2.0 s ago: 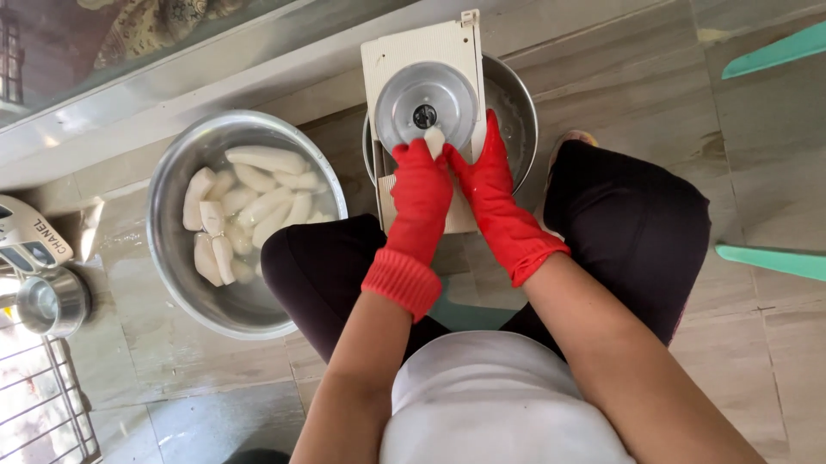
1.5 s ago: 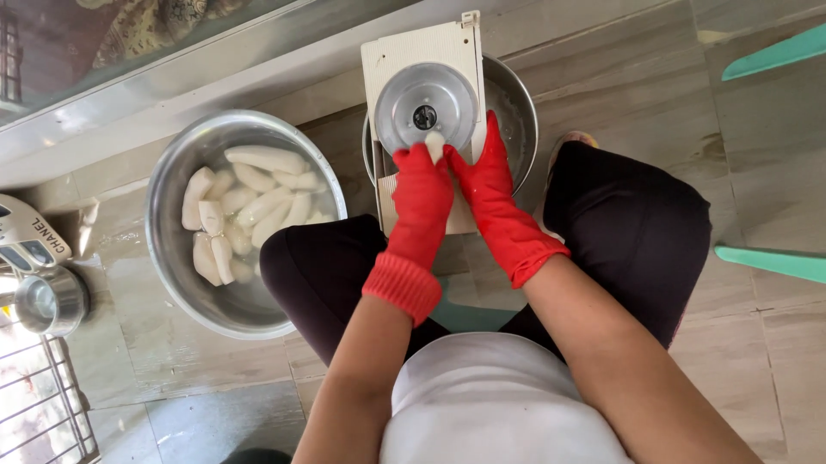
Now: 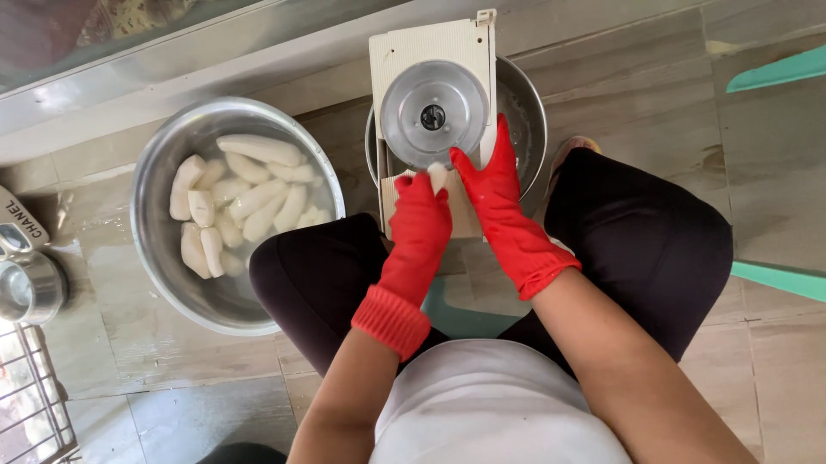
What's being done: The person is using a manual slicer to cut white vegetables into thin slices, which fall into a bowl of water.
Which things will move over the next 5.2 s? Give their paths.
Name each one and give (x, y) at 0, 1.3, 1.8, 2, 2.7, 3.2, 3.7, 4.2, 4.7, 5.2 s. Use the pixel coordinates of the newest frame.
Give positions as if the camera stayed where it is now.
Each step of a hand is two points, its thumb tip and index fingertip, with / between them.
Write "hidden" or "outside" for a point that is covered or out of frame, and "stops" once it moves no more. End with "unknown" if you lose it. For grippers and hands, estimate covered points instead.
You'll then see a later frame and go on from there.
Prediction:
peeled white vegetable piece: (436, 177) (440, 137) (434, 154) (431, 170) (429, 191) (431, 171) (434, 151) (436, 129) (439, 139) (436, 140)
left hand: (444, 194)/(426, 183) (447, 150)/(425, 143) (441, 166)/(423, 155) (437, 175)/(414, 165) (440, 188)/(427, 190) (440, 130)/(428, 136) (445, 130)/(436, 138) (445, 140)/(435, 145) (447, 146)/(436, 154) (444, 146)/(433, 154)

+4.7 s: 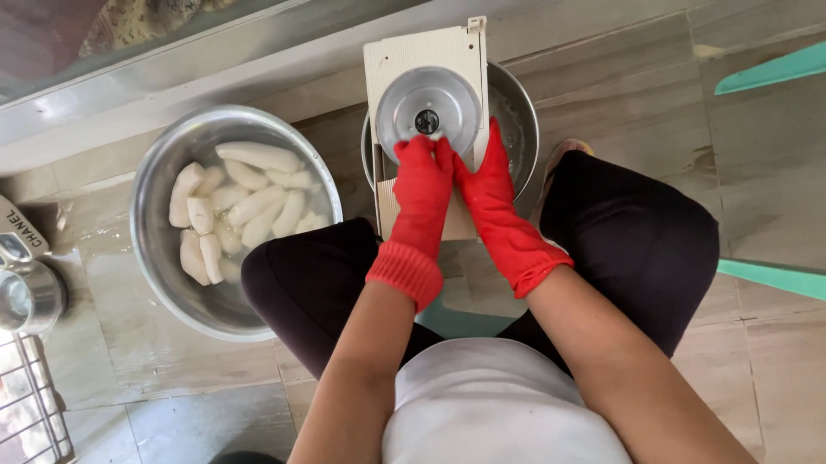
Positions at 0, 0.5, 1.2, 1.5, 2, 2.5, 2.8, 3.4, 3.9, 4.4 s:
peeled white vegetable piece: (435, 139) (432, 140) (428, 159) (430, 145) hidden hidden hidden hidden hidden hidden
left hand: (442, 146)/(432, 155) (440, 146)/(430, 154) (435, 162)/(426, 171) (438, 151)/(428, 159) (438, 149)/(429, 158) (438, 152)/(428, 161) (435, 175)/(427, 183) (431, 134)/(424, 137) (421, 140)/(425, 113) (415, 135)/(417, 103)

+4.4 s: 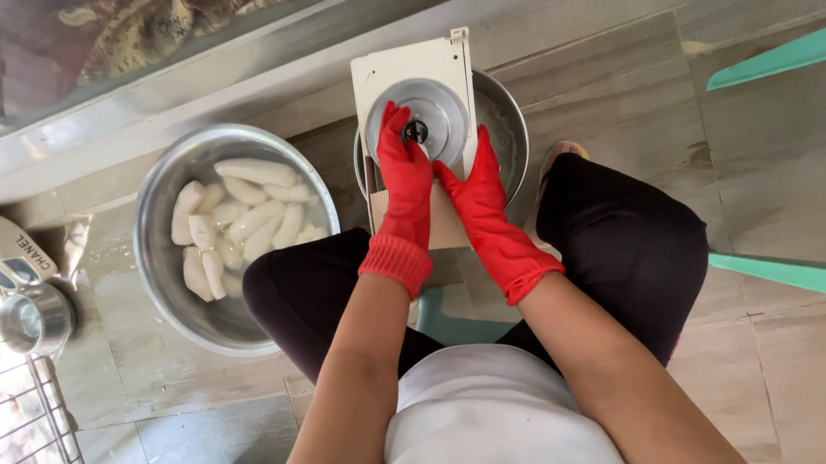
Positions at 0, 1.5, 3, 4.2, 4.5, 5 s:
left hand: (404, 144)/(404, 113) (415, 146)/(413, 109) (427, 143)/(421, 112) (430, 162)/(426, 128) (428, 153)/(425, 117) (419, 131)/(406, 107)

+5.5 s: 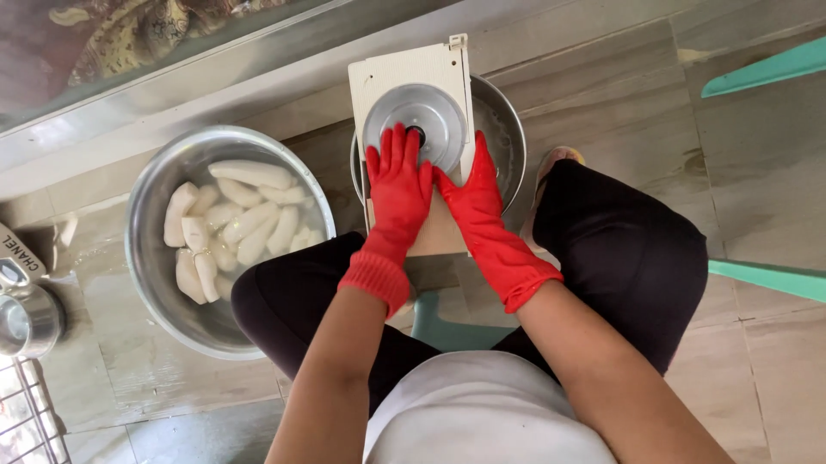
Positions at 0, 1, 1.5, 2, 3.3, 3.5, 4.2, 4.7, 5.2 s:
left hand: (430, 161)/(414, 132) (428, 152)/(410, 124) (428, 151)/(407, 124) (430, 147)/(406, 121) (434, 180)/(410, 152) (429, 143)/(402, 115) (433, 171)/(406, 142) (429, 164)/(404, 136) (428, 162)/(402, 134)

